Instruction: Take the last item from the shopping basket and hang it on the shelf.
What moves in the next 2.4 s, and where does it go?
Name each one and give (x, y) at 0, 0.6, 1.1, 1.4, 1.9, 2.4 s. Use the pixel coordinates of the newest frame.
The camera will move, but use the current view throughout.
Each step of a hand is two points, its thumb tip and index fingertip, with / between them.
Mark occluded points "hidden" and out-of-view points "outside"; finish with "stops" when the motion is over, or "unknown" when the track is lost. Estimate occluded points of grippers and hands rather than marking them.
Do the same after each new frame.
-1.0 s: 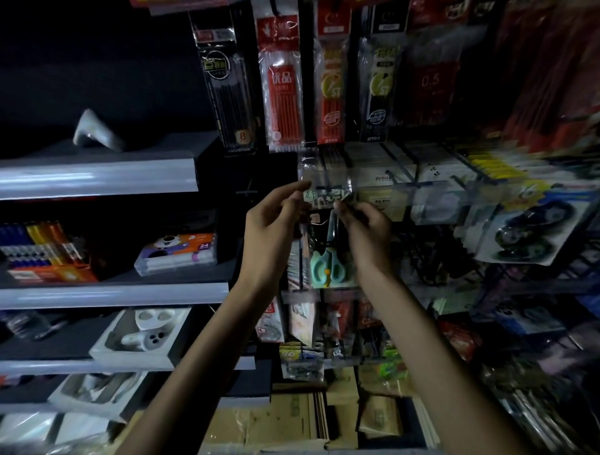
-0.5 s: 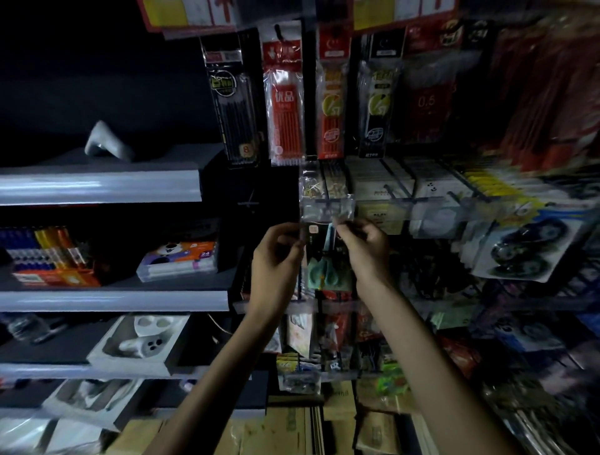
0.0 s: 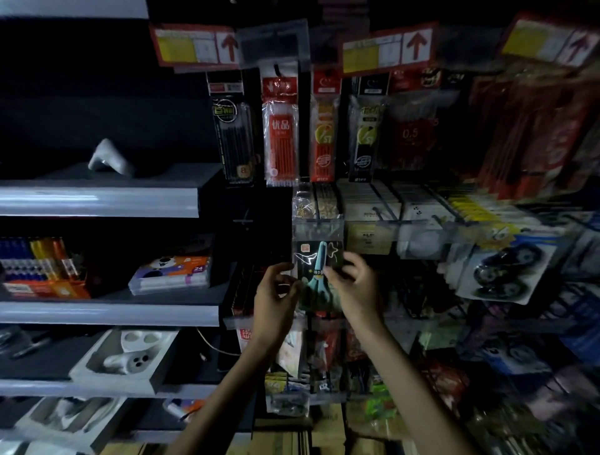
packaged mint-green scissors: (318, 270) (316, 262) (314, 256) (314, 258) (315, 251) (313, 256)
left hand: (301, 282)/(295, 266) (300, 280)/(292, 259) (297, 277)/(292, 255) (292, 265)/(292, 257) (292, 253)/(294, 253) (297, 264)/(294, 265)
right hand: (326, 268)/(335, 258) (312, 293)/(341, 253) (318, 272)/(340, 244) (323, 264)/(335, 260) (322, 252)/(336, 253) (319, 265)/(335, 260)

